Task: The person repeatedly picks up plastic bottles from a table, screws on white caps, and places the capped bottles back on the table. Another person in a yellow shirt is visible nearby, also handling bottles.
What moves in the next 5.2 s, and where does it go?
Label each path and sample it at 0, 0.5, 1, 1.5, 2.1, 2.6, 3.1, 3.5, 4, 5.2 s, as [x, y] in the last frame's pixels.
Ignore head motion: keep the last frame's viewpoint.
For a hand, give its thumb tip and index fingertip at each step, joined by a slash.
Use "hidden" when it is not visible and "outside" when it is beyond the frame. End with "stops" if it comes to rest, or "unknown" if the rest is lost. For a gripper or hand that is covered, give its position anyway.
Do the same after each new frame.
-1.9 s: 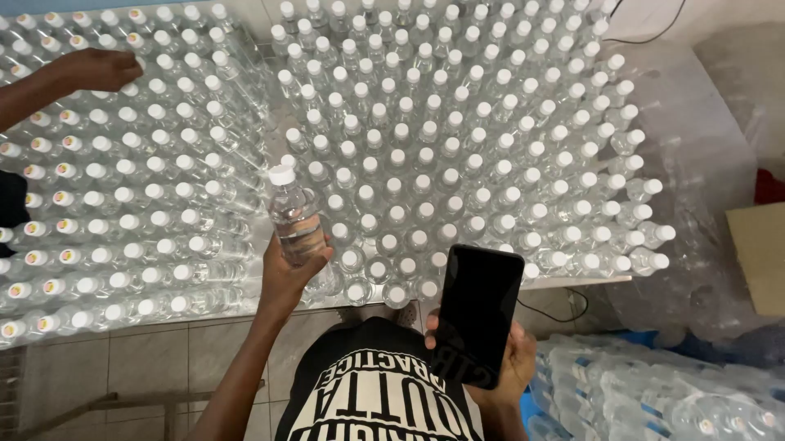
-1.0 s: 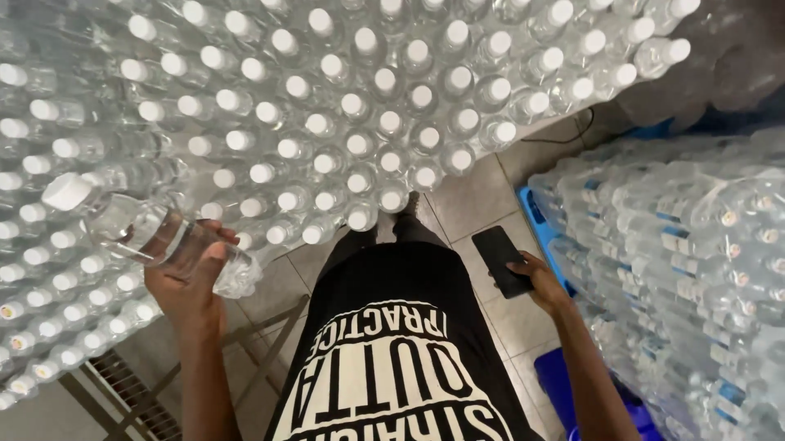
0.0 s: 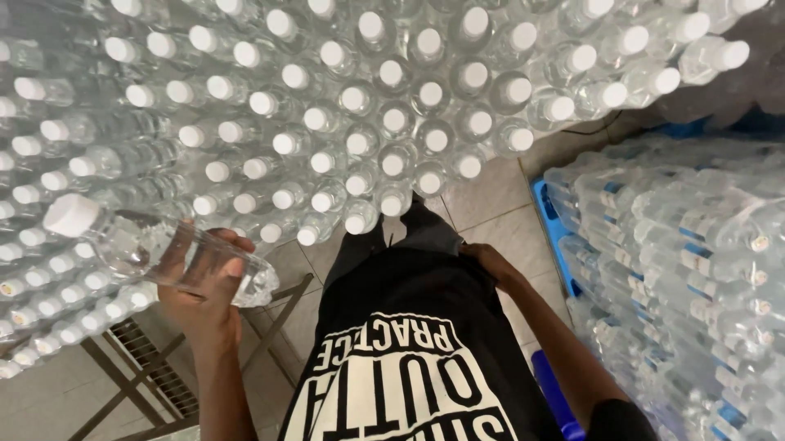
clear bottle with white cap: [166, 251] [185, 265] [156, 202] [143, 218] [180, 209] [200, 297] [222, 204] [135, 181] [158, 188] [137, 195]
left hand: [240, 261]/[185, 221] [247, 263]/[206, 238] [184, 225]/[159, 186] [154, 237]/[160, 197] [186, 274]/[175, 209] [196, 332]/[231, 311] [166, 204]/[136, 193] [193, 194]/[107, 177] [290, 255]/[240, 226] [167, 236]/[186, 194]
right hand: [461, 250]/[456, 253] [455, 230]/[455, 242] [444, 223]/[442, 209] [144, 177]/[113, 150] [136, 140]/[236, 156] [168, 288]/[204, 230] [254, 106]/[292, 137] [76, 169]/[97, 146] [141, 193]/[147, 167] [131, 147]/[102, 124]

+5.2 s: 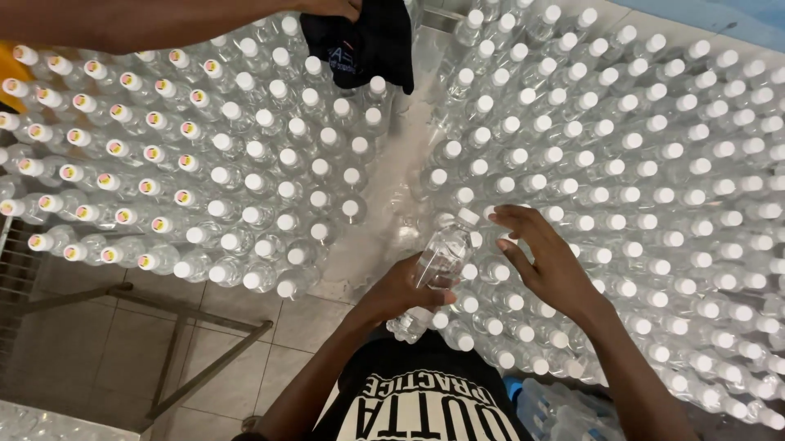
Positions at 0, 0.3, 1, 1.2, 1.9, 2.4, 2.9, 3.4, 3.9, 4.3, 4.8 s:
clear bottle with white cap: [437, 269] [457, 281] [425, 355] [405, 385] [359, 281] [343, 251] [345, 244] stops
clear bottle with white cap: hidden hidden hidden hidden hidden hidden [397, 269] [416, 265] [425, 253] [457, 282] [461, 323]
left hand: [454, 298]/[450, 267] [457, 329]/[459, 276] [408, 394]/[464, 333] [391, 408]/[448, 382] [387, 296]/[355, 248] [364, 255]/[360, 252] [389, 278]/[380, 253] [433, 303]/[415, 235] [437, 270]/[426, 241] [463, 323]/[461, 268] [443, 359]/[463, 295]
right hand: [500, 240]/[491, 214] [515, 261]/[498, 234] [494, 366]/[497, 324] [481, 391]/[493, 363] [384, 270]/[383, 247] [349, 255]/[343, 229] [405, 274]/[405, 257] [452, 229]/[445, 205] [500, 236]/[498, 208] [510, 247]/[495, 229] [514, 310]/[518, 281]

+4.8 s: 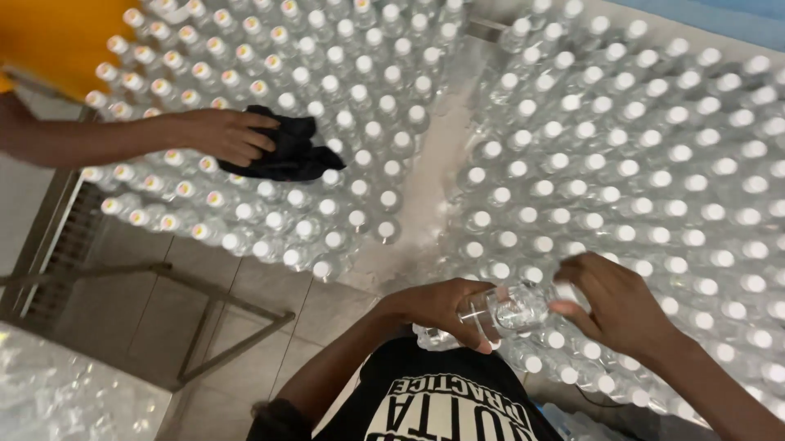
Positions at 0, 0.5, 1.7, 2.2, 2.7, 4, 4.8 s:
clear bottle with white cap: [500, 314] [448, 297] [363, 251] stops
clear bottle with white cap: hidden hidden [427, 295] [434, 293] [459, 265] [466, 307] [349, 295]
left hand: [481, 347]/[500, 291] [444, 324]/[438, 273] [408, 298]/[394, 276] [448, 350]/[441, 271] [478, 268]/[478, 256] [463, 343]/[470, 284] [357, 290]/[346, 281]
right hand: [555, 307]/[560, 280] [491, 247]/[515, 269] [441, 312]/[435, 292] [463, 294]/[457, 269] [535, 224]/[526, 209] [505, 266]/[514, 295] [342, 303]/[340, 278]

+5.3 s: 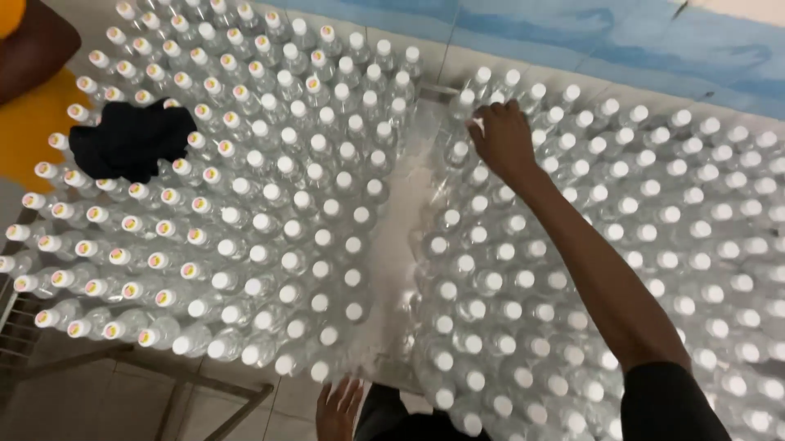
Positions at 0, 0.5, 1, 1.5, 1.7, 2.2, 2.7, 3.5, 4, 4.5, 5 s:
clear bottle with white cap: [471, 132] [434, 104] [493, 272] [494, 337] [500, 336] [517, 348] [519, 388] [439, 96] [424, 87] stops
clear plastic bottle: hidden hidden hidden hidden hidden hidden hidden hidden hidden [464, 100] [446, 105]
left hand: [357, 399]/[345, 367] [343, 384]/[351, 374] [519, 324]/[481, 216] [522, 332]/[520, 313] [531, 333]/[528, 316] [544, 381]/[546, 341] [516, 421]/[544, 401] [450, 243]/[394, 194] [458, 322]/[453, 294] [421, 326]/[422, 306] [423, 321]/[405, 288]
right hand: [469, 127]/[476, 116] [425, 104]/[439, 101] [514, 233]/[507, 223] [559, 275]/[549, 259] [556, 274]/[536, 255] [561, 287]/[590, 313] [593, 350]/[585, 354] [446, 77]/[457, 59] [425, 66]/[433, 55] [463, 81]/[473, 69] [461, 104]/[459, 85]

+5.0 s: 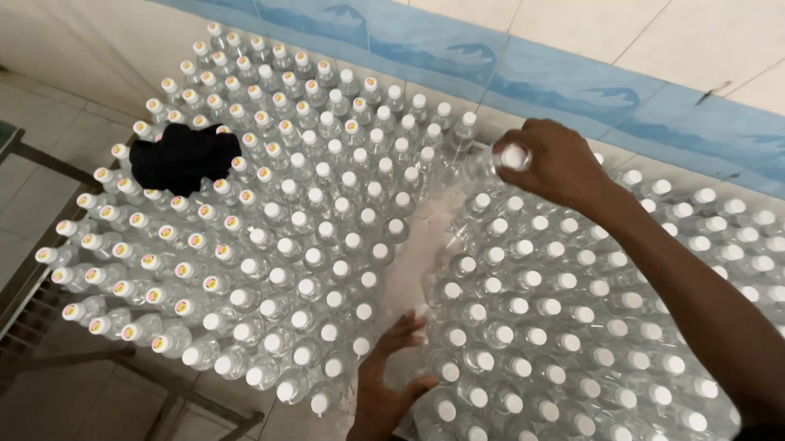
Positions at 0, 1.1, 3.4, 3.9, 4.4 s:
clear plastic bottle: [483, 169] [539, 363] outside outside outside
white bottle cap: [513, 157] [592, 310] outside [144, 423] hidden
left hand: [440, 378]/[424, 340] [560, 422]/[544, 376] outside unknown
right hand: [497, 170]/[497, 153] [594, 315]/[578, 301] outside [127, 426]/[145, 418] outside

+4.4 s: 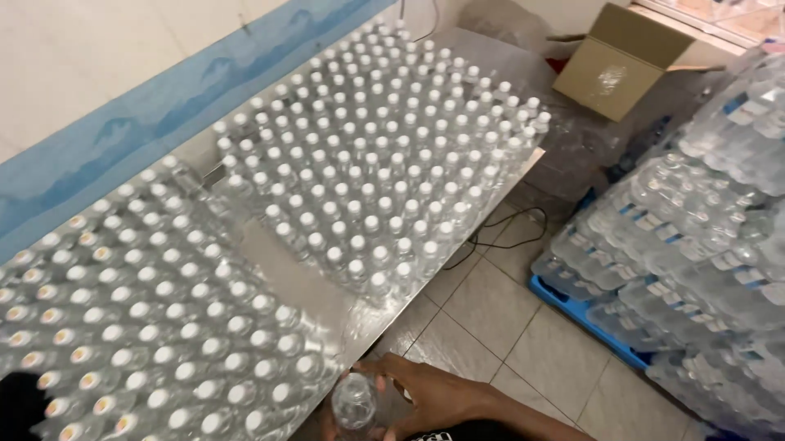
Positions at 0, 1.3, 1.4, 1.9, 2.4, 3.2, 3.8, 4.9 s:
clear plastic bottle: [356, 404] [562, 142] [555, 136] [551, 128] [546, 128] [546, 128] hidden hidden
right hand: [384, 438]/[365, 371] [553, 142]/[570, 129] [547, 140]/[562, 127] [549, 134]/[558, 114] [563, 154]/[563, 151] [520, 179]/[516, 179] [537, 170]/[539, 175] [288, 238]/[285, 228]

